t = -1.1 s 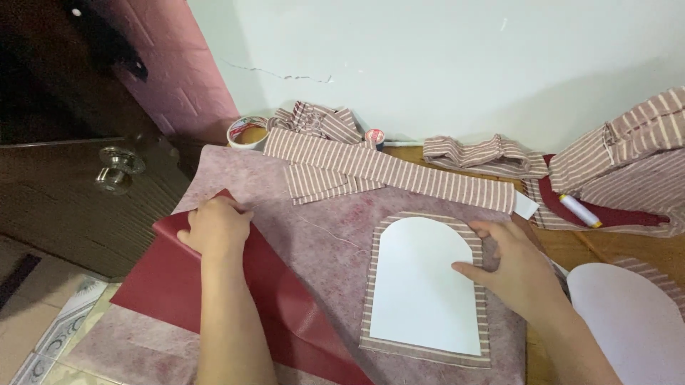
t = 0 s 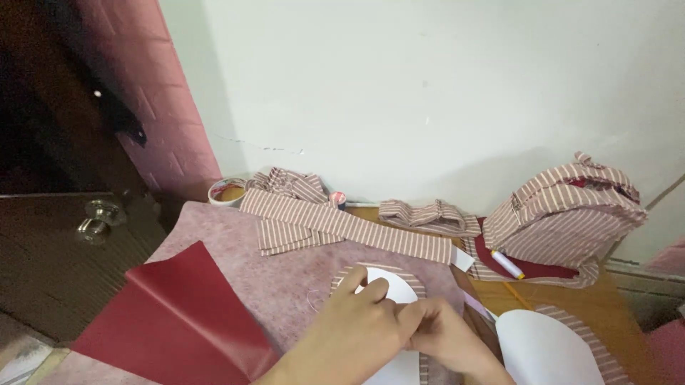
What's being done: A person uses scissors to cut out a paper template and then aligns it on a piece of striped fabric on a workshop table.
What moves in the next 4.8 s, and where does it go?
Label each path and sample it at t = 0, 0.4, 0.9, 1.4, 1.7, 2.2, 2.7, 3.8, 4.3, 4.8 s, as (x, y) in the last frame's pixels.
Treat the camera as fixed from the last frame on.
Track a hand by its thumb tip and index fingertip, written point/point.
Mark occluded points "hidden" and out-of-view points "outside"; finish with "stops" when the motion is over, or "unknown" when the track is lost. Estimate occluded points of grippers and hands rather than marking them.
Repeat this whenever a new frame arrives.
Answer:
striped fabric panel with white arched template: (392, 321) (392, 321) (392, 321) (392, 321) (392, 321) (392, 321) (375, 334) stops
left hand: (395, 321)/(415, 303) (403, 309)/(404, 290) (377, 278)/(378, 272) (389, 320)/(400, 305) (392, 328)/(398, 308) (389, 321)/(400, 301) (390, 323)/(401, 302) (392, 325)/(401, 304) (392, 326)/(393, 309) (392, 325)/(394, 309)
right hand: (390, 342)/(400, 341) (411, 337)/(413, 335) (473, 297)/(482, 292) (426, 275)/(427, 278) (433, 273)/(441, 287) (417, 293)/(430, 283) (412, 289)/(430, 284) (409, 301)/(429, 294) stops

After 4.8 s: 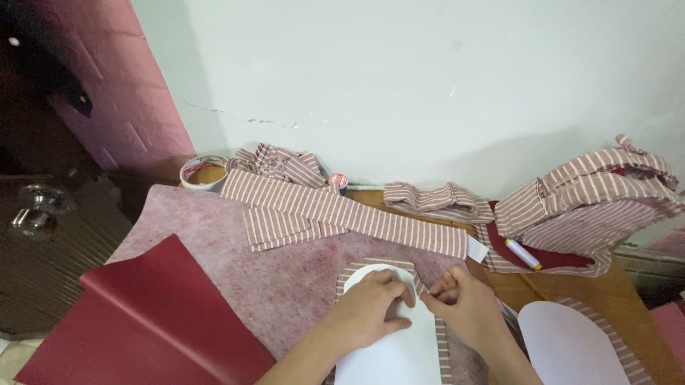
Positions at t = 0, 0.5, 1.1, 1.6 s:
left hand: (408, 328)/(409, 309) (409, 327)/(410, 307) (389, 268)/(394, 265) (388, 257)/(381, 239)
right hand: (421, 298)/(449, 297) (424, 299)/(441, 303) (433, 297)/(452, 290) (434, 298)/(464, 290)

